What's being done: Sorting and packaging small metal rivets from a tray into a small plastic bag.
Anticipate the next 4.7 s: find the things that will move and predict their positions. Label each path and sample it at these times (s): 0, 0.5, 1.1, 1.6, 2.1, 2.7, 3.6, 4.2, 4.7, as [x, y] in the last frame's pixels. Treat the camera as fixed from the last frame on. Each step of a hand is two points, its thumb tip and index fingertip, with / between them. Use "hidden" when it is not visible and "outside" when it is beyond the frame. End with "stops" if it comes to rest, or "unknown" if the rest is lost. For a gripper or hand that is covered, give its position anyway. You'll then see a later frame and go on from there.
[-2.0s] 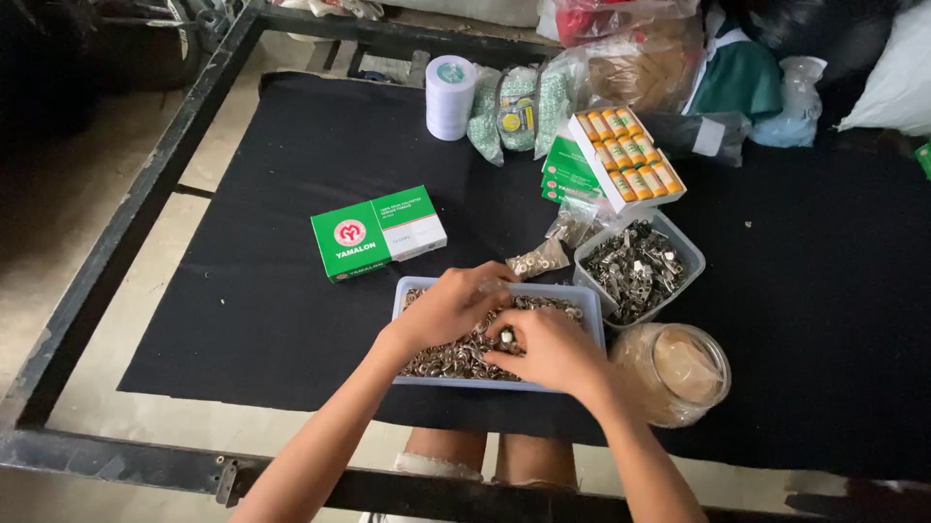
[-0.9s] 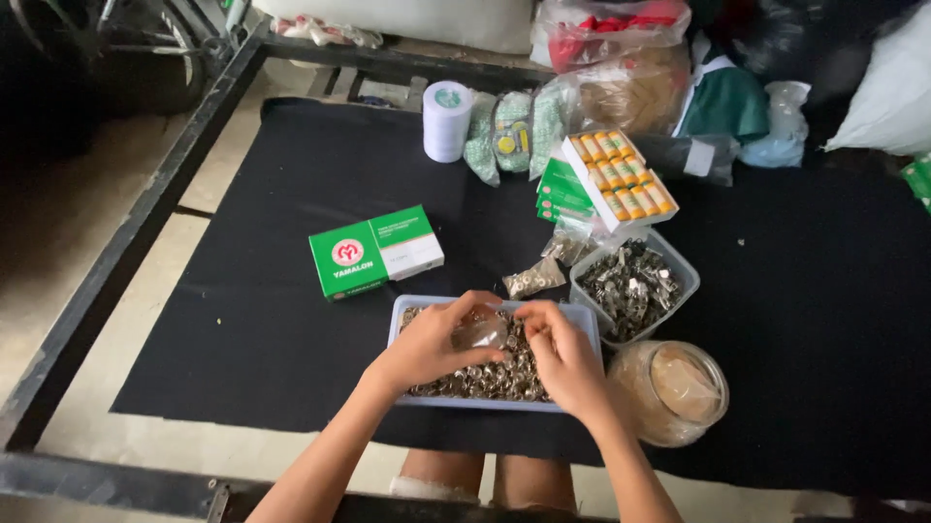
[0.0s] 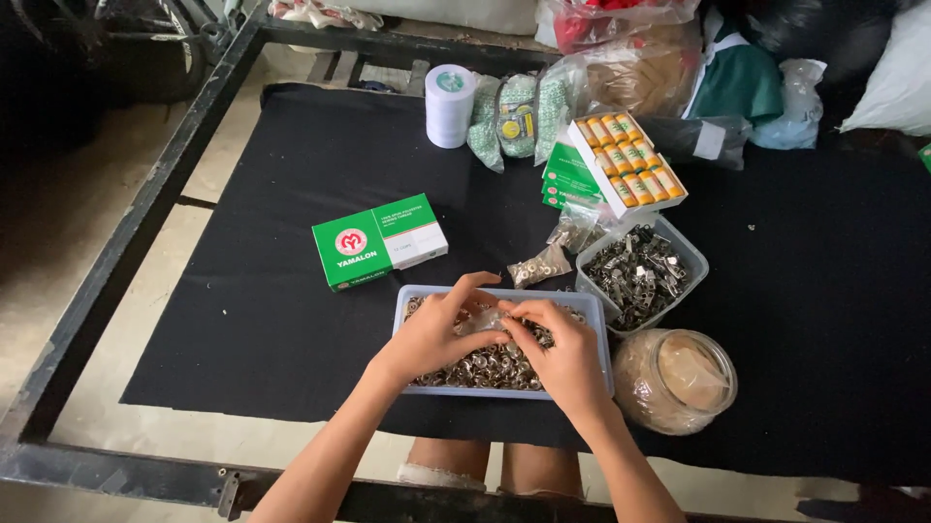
small clear plastic bag: [482, 318] [495, 324] [468, 282] [449, 281] [463, 292] [479, 305] [483, 318] [472, 295] [479, 301]
left hand: [504, 341]/[500, 278] [511, 355]/[518, 294] [483, 305]/[464, 277] [460, 289]/[462, 240] [477, 296]/[482, 266] [500, 323]/[491, 288] [502, 346]/[499, 296] [476, 293]/[485, 297] [473, 288]/[484, 306]
right hand: [507, 322]/[511, 313] [525, 314]/[512, 314] [500, 342]/[498, 332] [493, 341]/[484, 328] [500, 331]/[498, 326] [500, 331]/[499, 324] [504, 321]/[503, 312] [499, 345]/[499, 325] [510, 326]/[501, 315]

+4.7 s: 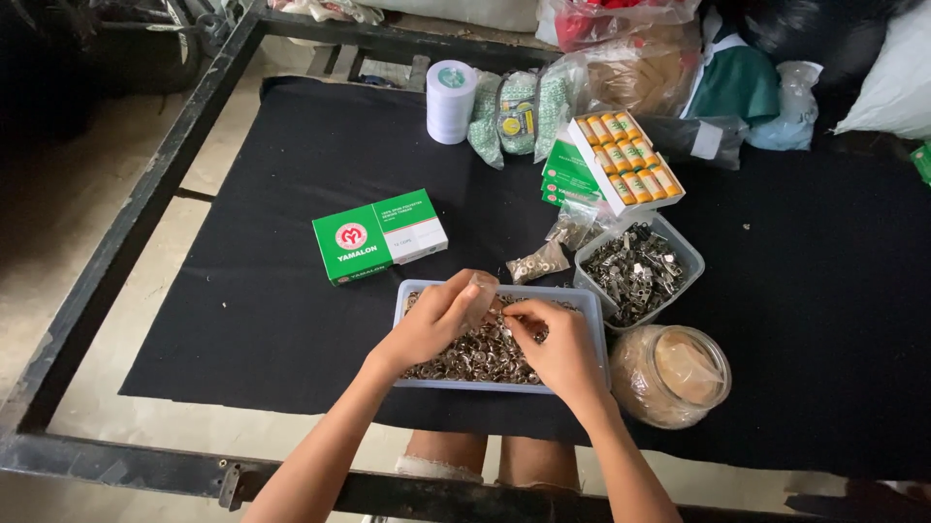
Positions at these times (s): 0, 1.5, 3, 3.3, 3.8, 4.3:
small clear plastic bag: [480, 296] [487, 311] [480, 304] [474, 300] [481, 319] [476, 321]
left hand: [474, 283]/[485, 301] [500, 320]/[514, 293] [495, 318]/[499, 292] [493, 302]/[499, 287] [491, 346]/[510, 308] [490, 330]/[503, 312]
right hand: [510, 321]/[501, 310] [512, 311]/[519, 298] [505, 327]/[497, 306] [495, 346]/[491, 325] [514, 320]/[503, 318] [510, 341]/[503, 331]

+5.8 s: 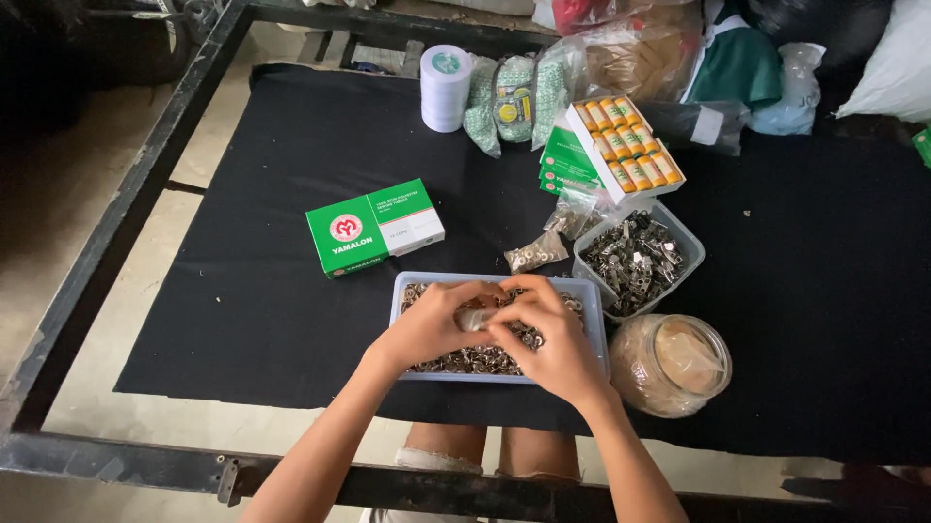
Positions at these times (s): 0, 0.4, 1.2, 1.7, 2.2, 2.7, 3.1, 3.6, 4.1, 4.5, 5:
small clear plastic bag: [476, 318] [499, 294] [478, 274] [484, 276] [477, 270] [479, 287] [466, 269] [474, 294] [482, 291] [488, 301] [489, 306]
left hand: [499, 339]/[505, 300] [494, 320]/[497, 290] [467, 294]/[459, 291] [479, 286]/[473, 299] [475, 277]/[473, 296] [492, 328]/[469, 299] [477, 306]/[458, 285] [471, 357]/[460, 277] [484, 330]/[474, 293] [501, 320]/[474, 315] [501, 326]/[489, 300]
right hand: [493, 329]/[495, 327] [533, 293]/[528, 293] [519, 311]/[509, 301] [493, 335]/[503, 303] [501, 325]/[500, 298] [509, 332]/[499, 301] [479, 358]/[486, 301] [492, 347]/[489, 311] [510, 318]/[506, 307] [524, 297]/[517, 290] [512, 308]/[507, 306]

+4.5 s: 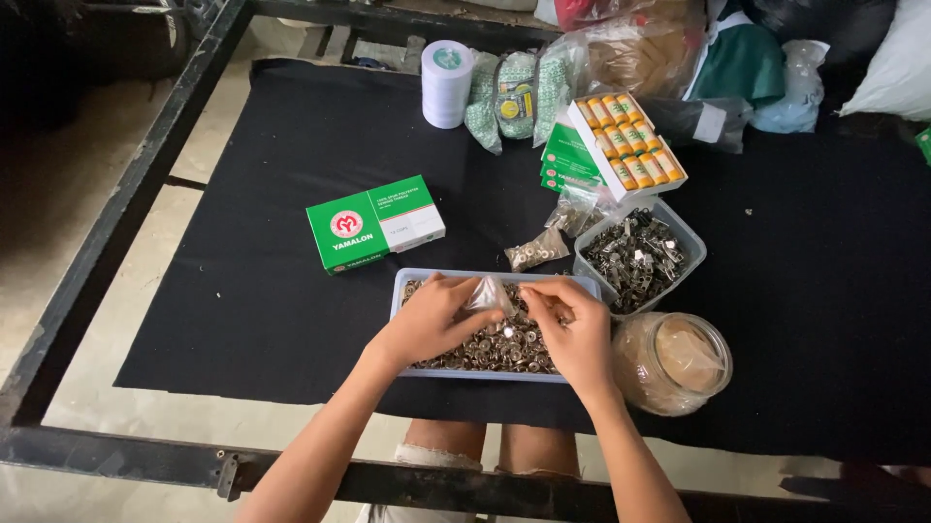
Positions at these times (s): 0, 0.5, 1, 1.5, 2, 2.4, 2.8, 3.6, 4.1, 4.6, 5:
small clear plastic bag: [489, 298] [490, 303] [496, 291] [443, 249] [431, 245] [456, 259] [472, 293] [475, 308] [477, 314] [475, 307] [472, 307]
left hand: [502, 317]/[475, 312] [502, 323]/[490, 297] [495, 326]/[492, 292] [451, 267]/[450, 234] [434, 249]/[456, 237] [464, 267]/[472, 269] [498, 325]/[486, 300] [493, 325]/[492, 312] [490, 322]/[492, 315] stops
right hand: [525, 294]/[518, 287] [514, 305]/[508, 303] [535, 291]/[526, 296] [454, 341]/[436, 335] [414, 355]/[413, 338] [460, 330]/[454, 325] [512, 307]/[502, 295] [513, 321]/[505, 301] [509, 324]/[499, 304] stops

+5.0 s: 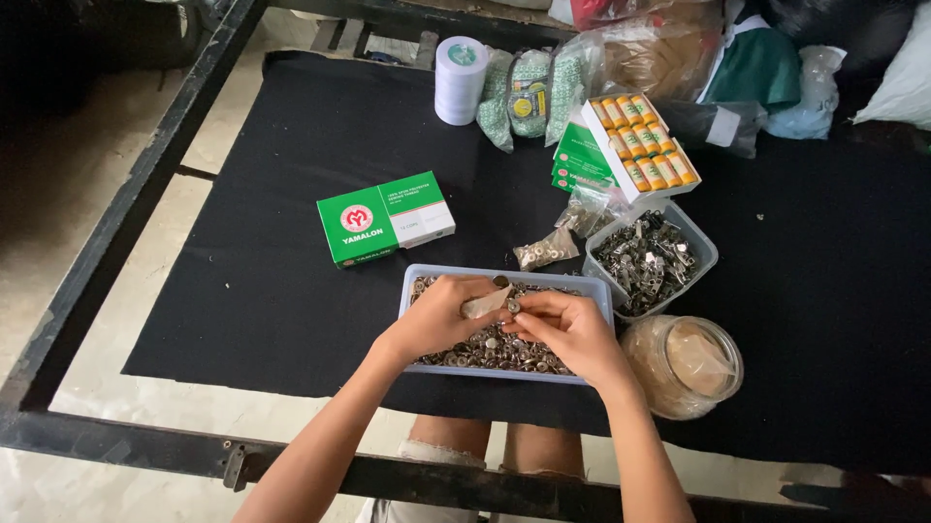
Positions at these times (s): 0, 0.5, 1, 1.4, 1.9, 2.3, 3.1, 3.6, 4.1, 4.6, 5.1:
small clear plastic bag: [484, 305] [474, 310] [473, 297] [477, 303] [495, 337] [489, 310] [480, 312] [482, 322] [486, 292] [498, 315] [493, 321]
left hand: [501, 315]/[498, 310] [477, 332]/[484, 317] [481, 310]/[490, 305] [492, 319]/[491, 310] [485, 344]/[511, 330] [489, 316]/[512, 305] [522, 335]/[501, 316] [514, 337]/[497, 322] [498, 309]/[496, 293] [518, 334]/[509, 313] [523, 344]/[509, 321]
right hand: [517, 320]/[509, 306] [523, 315]/[522, 305] [521, 316]/[518, 305] [514, 325]/[510, 314] [516, 320]/[519, 313] [522, 322]/[516, 308] [537, 310]/[536, 297] [498, 329]/[486, 317] [530, 314]/[531, 305] [535, 311]/[534, 308] [518, 324]/[514, 320]

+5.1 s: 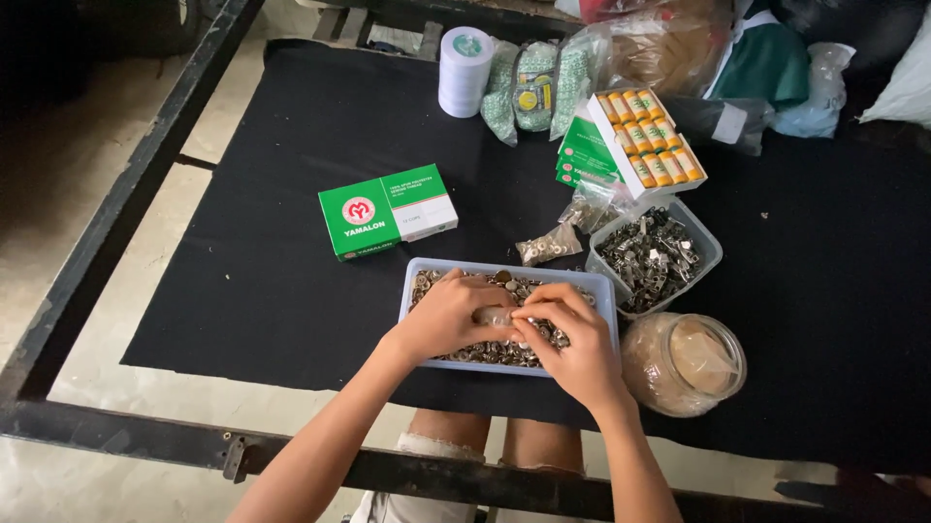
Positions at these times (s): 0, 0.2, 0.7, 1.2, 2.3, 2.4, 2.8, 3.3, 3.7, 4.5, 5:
small clear plastic bag: [495, 317] [500, 312] [494, 297] [482, 295] [489, 313] [488, 314] [491, 318] [481, 322] [482, 319] [479, 271] [488, 258]
left hand: [525, 340]/[511, 317] [524, 336]/[506, 310] [517, 312]/[499, 292] [495, 306]/[491, 295] [517, 342]/[499, 306] [521, 343]/[506, 307] [517, 333]/[501, 318] [507, 331]/[488, 324] [507, 335]/[486, 318] [488, 274]/[494, 264] [476, 257]/[506, 245]
right hand: [520, 320]/[516, 316] [527, 314]/[520, 313] [526, 311]/[519, 309] [508, 331]/[504, 327] [548, 347]/[549, 328] [549, 340]/[547, 330] [526, 317]/[526, 308] [508, 330]/[490, 323] [489, 338]/[485, 328] [506, 342]/[496, 339] [501, 331]/[496, 324]

